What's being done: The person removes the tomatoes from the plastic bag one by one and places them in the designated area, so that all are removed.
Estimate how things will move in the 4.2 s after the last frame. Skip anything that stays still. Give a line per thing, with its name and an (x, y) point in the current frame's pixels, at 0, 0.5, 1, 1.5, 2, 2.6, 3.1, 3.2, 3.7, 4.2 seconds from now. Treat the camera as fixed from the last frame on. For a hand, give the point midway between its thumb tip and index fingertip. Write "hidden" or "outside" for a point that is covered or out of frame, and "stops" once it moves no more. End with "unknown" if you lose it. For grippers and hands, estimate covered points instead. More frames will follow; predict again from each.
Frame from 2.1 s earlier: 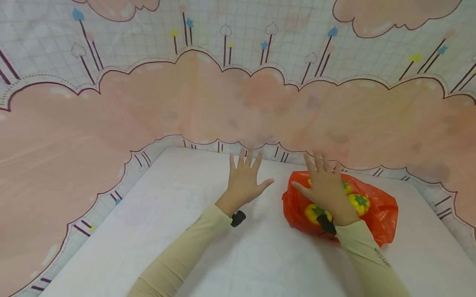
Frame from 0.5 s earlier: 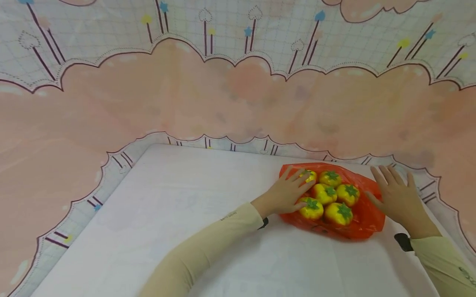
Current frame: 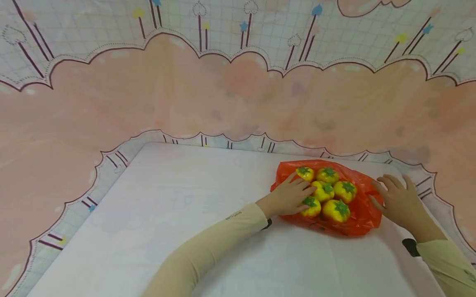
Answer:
left hand: (308, 199) (309, 202) (304, 204) stops
right hand: (367, 192) (363, 190) (361, 193) (364, 195) (369, 198) (368, 199) (372, 201) (373, 200) (372, 200) (365, 202)

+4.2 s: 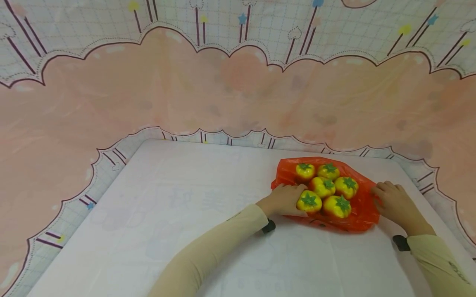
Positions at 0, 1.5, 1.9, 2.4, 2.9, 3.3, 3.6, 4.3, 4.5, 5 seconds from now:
right hand: (366, 199) (374, 193) stops

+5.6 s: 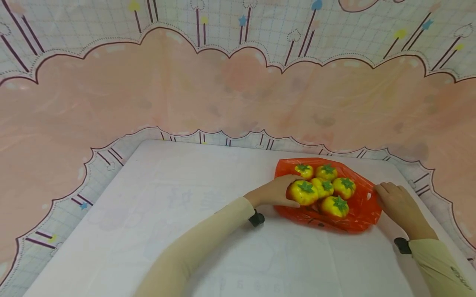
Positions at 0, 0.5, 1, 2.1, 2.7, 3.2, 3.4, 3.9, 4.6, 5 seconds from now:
yellow tomato with green top: (303, 192) (291, 184) (273, 179) (221, 165) (210, 161) (208, 158) (207, 157) stops
left hand: (297, 192) (285, 184) (268, 180) (215, 164) (204, 161) (201, 158) (200, 157) (197, 155) stops

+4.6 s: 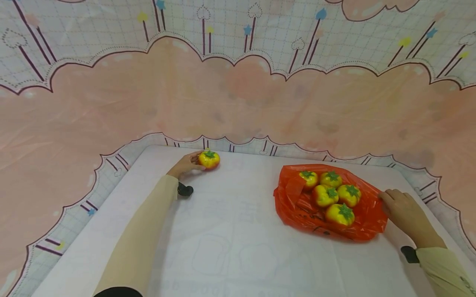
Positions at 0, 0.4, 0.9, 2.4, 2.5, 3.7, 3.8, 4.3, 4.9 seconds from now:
left hand: (199, 159) (199, 157) (198, 150) (247, 170) (256, 173) (319, 196) (322, 197) (333, 206) (336, 216)

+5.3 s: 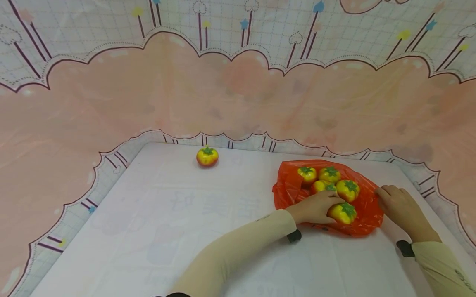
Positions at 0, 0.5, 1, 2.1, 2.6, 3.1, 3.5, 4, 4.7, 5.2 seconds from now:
yellow tomato with green top: (343, 214) (345, 215) (343, 213) (342, 212) (341, 212) (339, 212) (336, 209) (325, 202) (304, 190) (291, 184)
left hand: (337, 213) (339, 216) (338, 214) (335, 211) (335, 211) (333, 212) (329, 208) (318, 202) (297, 190) (284, 184)

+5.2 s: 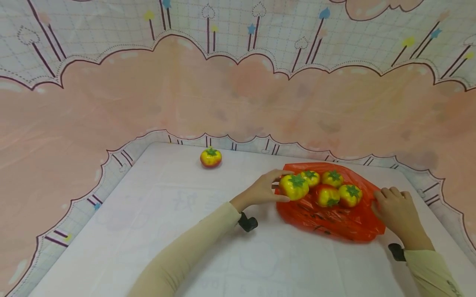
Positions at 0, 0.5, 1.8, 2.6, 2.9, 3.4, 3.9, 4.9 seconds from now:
yellow tomato with green top: (294, 186) (276, 177) (217, 159) (190, 153) (188, 154) (187, 157) (187, 160) (186, 161)
left hand: (287, 186) (270, 177) (211, 159) (184, 154) (181, 153) (179, 157) stops
right hand: (371, 202) (373, 202) (380, 196) (381, 198) stops

